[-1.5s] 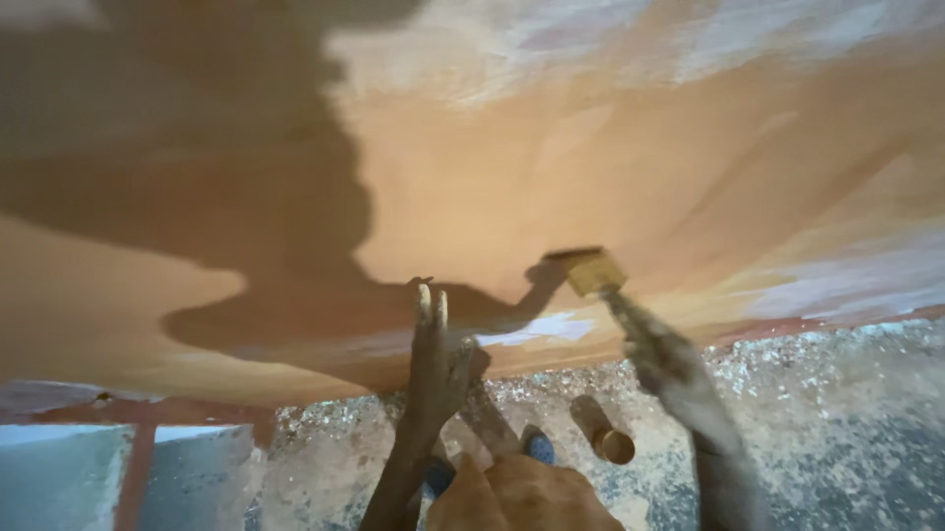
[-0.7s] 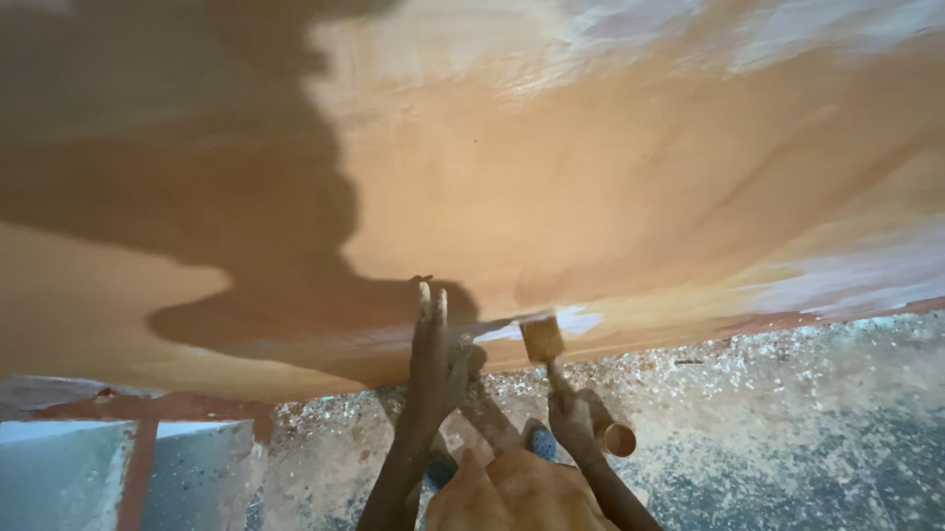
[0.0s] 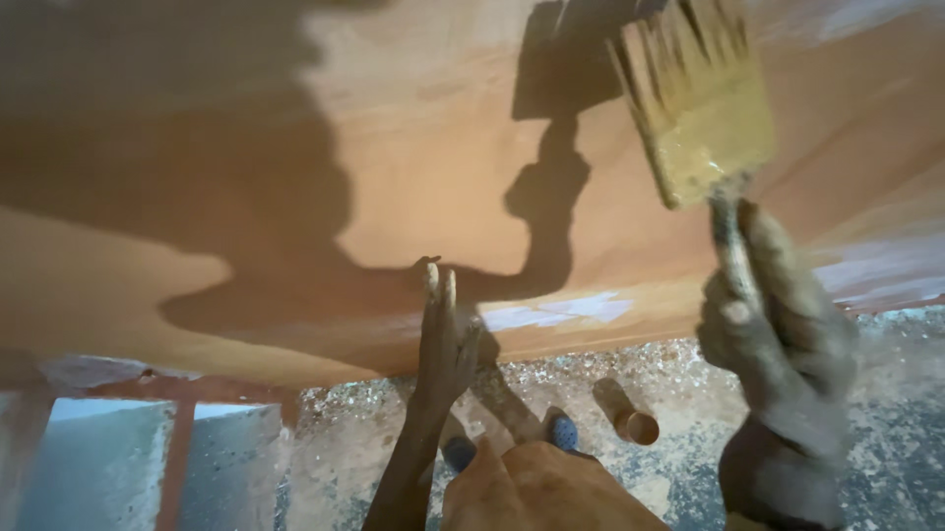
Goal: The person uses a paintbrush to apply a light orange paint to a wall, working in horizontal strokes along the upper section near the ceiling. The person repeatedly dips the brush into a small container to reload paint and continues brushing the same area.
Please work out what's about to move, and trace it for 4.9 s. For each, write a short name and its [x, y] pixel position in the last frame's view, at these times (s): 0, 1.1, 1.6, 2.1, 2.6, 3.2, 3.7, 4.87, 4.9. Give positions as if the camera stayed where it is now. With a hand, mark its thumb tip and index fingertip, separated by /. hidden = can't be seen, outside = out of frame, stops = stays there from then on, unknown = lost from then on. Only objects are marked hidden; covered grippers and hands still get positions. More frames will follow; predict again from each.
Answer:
wide flat paintbrush: [715, 162] [534, 221] [464, 344] [420, 270] [410, 323] [357, 268] [371, 334] [525, 353] [541, 350]
left hand: [476, 318]/[447, 271] [408, 328]/[384, 281] [376, 329]/[345, 286] [357, 329]/[325, 288] [331, 333]/[300, 294] [330, 336]/[301, 297] [317, 346]/[287, 313] [410, 330]/[382, 292] [413, 330]/[385, 292]
right hand: [725, 326]/[744, 238] [559, 351]/[571, 280] [476, 383]/[472, 352] [451, 363]/[450, 310] [418, 382]/[420, 348] [400, 379]/[400, 321] [389, 388]/[384, 354] [536, 375]/[535, 357] [548, 375]/[548, 361]

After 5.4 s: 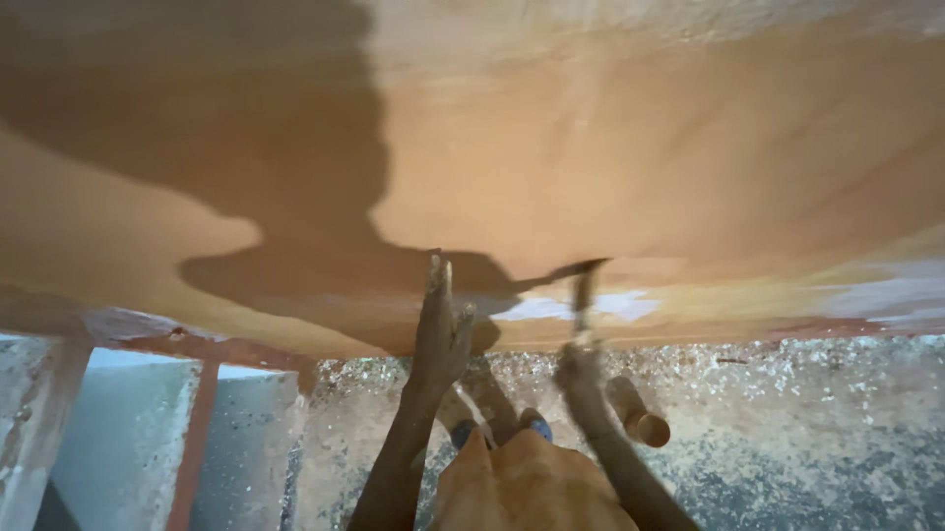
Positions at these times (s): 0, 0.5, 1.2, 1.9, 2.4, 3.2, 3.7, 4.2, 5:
wide flat paintbrush: [582, 307] [664, 298] [546, 291] [530, 288] [375, 286] [528, 248] [413, 200] [563, 235] [609, 288]
left hand: [469, 305]/[444, 261] [459, 318]/[431, 279] [348, 309]/[315, 265] [278, 296]/[240, 252] [272, 298]/[235, 254] [283, 272]/[236, 223] [280, 277]/[227, 226] [281, 272]/[231, 224] [281, 273]/[234, 224]
right hand: [605, 346]/[600, 330] [666, 353]/[680, 325] [532, 326]/[538, 319] [513, 342]/[518, 328] [387, 340]/[384, 339] [494, 308]/[508, 281] [437, 288]/[433, 251] [532, 297]/[538, 278] [550, 332]/[561, 304]

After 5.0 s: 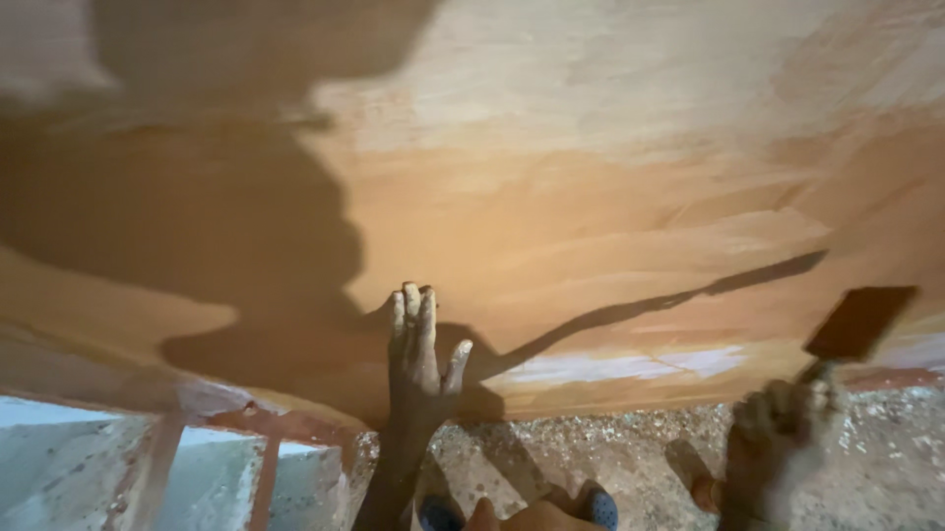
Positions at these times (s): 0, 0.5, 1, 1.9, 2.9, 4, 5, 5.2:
wide flat paintbrush: [842, 345] [497, 385] [593, 288] [602, 293] [730, 290] [764, 276] [802, 292] [683, 364]
right hand: [771, 393]/[775, 364] [525, 454]/[520, 438] [608, 397]/[608, 343] [648, 414]/[637, 367] [733, 406]/[731, 360] [781, 373]/[779, 345] [809, 366]/[800, 330] [698, 400]/[689, 382]

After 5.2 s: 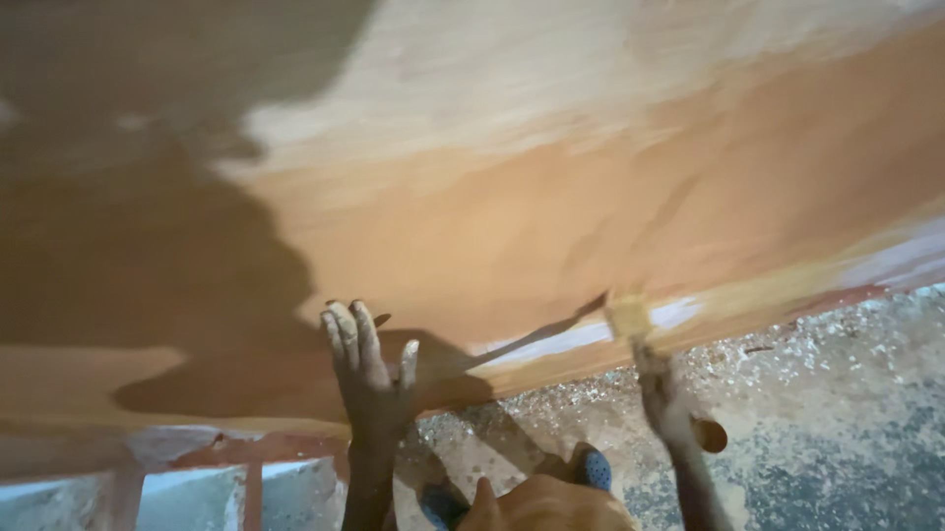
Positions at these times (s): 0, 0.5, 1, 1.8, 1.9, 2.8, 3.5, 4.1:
wide flat paintbrush: [632, 326] [677, 266] [551, 343] [494, 285] [481, 315] [395, 357] [439, 325] [420, 360]
left hand: [412, 343]/[357, 305] [409, 347]/[356, 308] [412, 344]/[358, 307] [408, 346]/[357, 308] [409, 346]/[358, 307] [431, 427]/[433, 397] [438, 373]/[447, 349] [427, 419]/[419, 395]
right hand: [649, 359]/[639, 343] [715, 348]/[714, 299] [556, 390]/[555, 368] [518, 367]/[519, 342] [499, 375]/[499, 353] [447, 434]/[436, 400] [517, 326]/[523, 266] [511, 334]/[519, 266]

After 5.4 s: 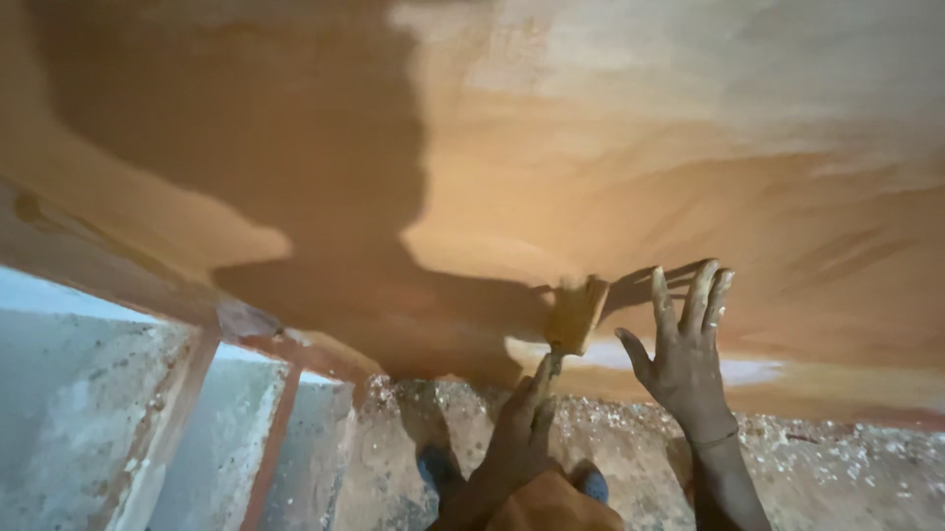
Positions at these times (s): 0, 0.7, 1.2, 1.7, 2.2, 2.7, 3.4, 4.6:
wide flat paintbrush: [569, 332] [492, 337] [453, 349] [535, 348] [407, 327] [586, 333] [445, 311] [568, 291]
left hand: [539, 396]/[536, 357] [510, 401]/[514, 387] [440, 386]/[442, 369] [531, 401]/[526, 363] [419, 384]/[418, 362] [553, 408]/[558, 376] [466, 370]/[470, 370] [546, 370]/[552, 346]
right hand: [619, 332]/[659, 268] [617, 335]/[657, 271] [622, 338]/[654, 273] [626, 339]/[656, 300] [638, 345]/[664, 335] [640, 344]/[668, 344] [634, 348]/[663, 339] [641, 353]/[656, 317]

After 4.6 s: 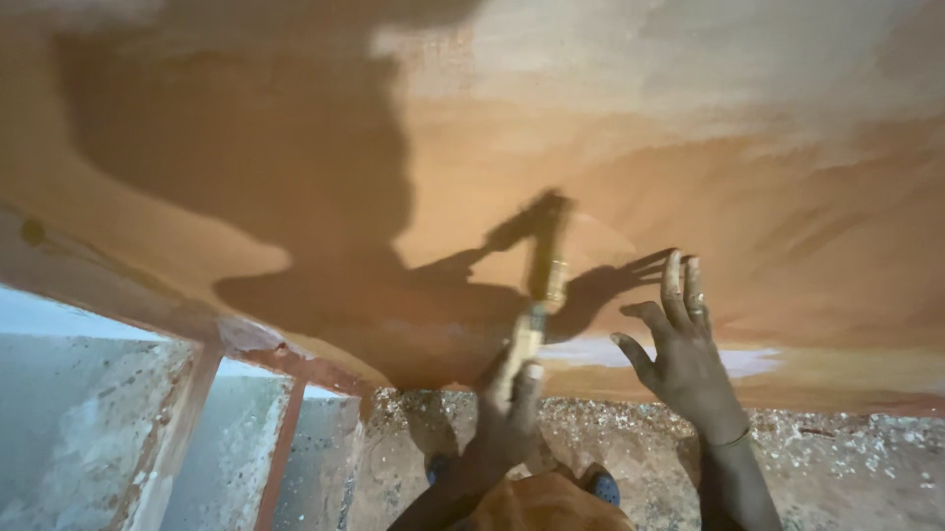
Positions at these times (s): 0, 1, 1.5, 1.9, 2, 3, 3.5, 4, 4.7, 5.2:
wide flat paintbrush: [545, 288] [507, 331] [805, 340] [524, 346] [567, 332] [701, 336] [667, 313] [874, 319] [595, 288] outside
left hand: [526, 364]/[533, 342] [474, 326]/[455, 281] [477, 314]/[458, 266] [484, 316]/[463, 267] [485, 316]/[464, 267] [488, 324]/[470, 273] [489, 326]/[467, 275] [484, 319]/[461, 268] [486, 317]/[458, 268] [483, 313]/[453, 265]
right hand: [616, 343]/[629, 307] [533, 375]/[529, 352] [752, 376]/[777, 356] [558, 391]/[549, 374] [587, 388]/[581, 362] [691, 389]/[694, 361] [646, 377]/[660, 350] [827, 378]/[857, 348] [635, 364]/[622, 328] [897, 332]/outside

